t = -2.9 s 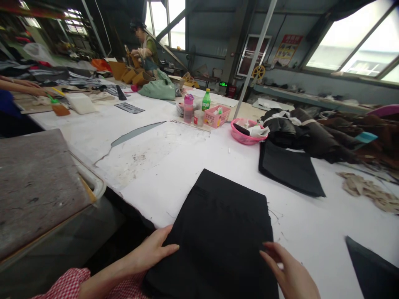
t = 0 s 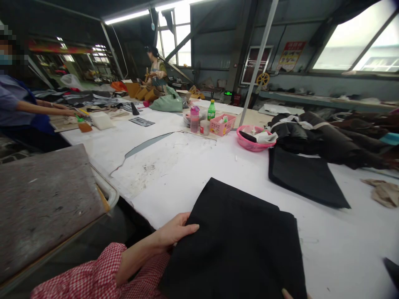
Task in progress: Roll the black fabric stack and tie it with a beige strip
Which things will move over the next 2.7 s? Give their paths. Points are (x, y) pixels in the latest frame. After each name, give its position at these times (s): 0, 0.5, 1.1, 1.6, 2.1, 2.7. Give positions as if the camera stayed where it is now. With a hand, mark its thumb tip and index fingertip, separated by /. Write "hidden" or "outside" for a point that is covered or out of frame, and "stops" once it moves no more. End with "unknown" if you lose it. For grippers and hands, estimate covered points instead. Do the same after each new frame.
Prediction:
black fabric stack: (234, 249) (232, 243) (231, 243) (228, 240) (229, 239) (231, 239)
left hand: (201, 229)/(206, 225) (201, 231)/(205, 226) (192, 230)/(188, 226) (189, 234)/(187, 225) (189, 234)/(190, 220) (218, 209)/(227, 197)

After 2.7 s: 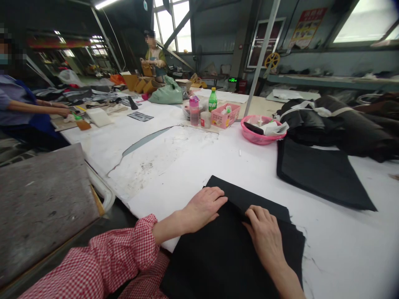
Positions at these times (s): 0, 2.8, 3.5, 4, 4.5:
black fabric stack: (232, 248) (235, 244) (234, 241) stops
left hand: (218, 214)/(228, 201) (202, 237)/(208, 220) unknown

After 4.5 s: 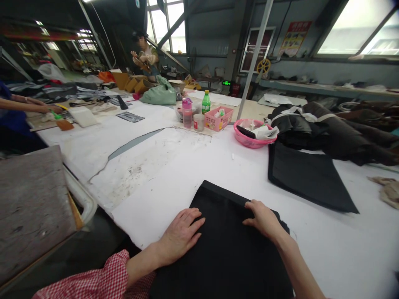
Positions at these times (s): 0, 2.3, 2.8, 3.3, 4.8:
black fabric stack: (223, 248) (231, 244) (231, 244) (231, 242) (220, 246)
left hand: (197, 232)/(205, 221) (199, 223)/(203, 215) (199, 223)/(200, 218) (202, 209)/(206, 194) (209, 196)/(207, 179)

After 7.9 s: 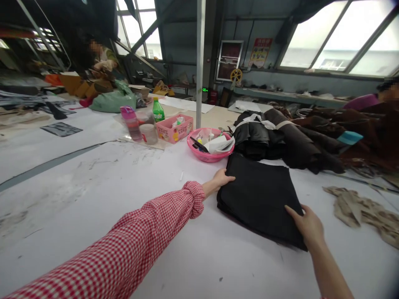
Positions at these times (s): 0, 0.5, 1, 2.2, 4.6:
black fabric stack: (261, 198) (262, 196) (260, 191) outside hidden
left hand: (239, 178)/(237, 174) (237, 178)/(231, 170) (238, 182)/(232, 178) (172, 256)/(179, 237) unknown
right hand: (285, 202)/(296, 203) (287, 199)/(300, 199) (279, 199)/(286, 206) outside unknown

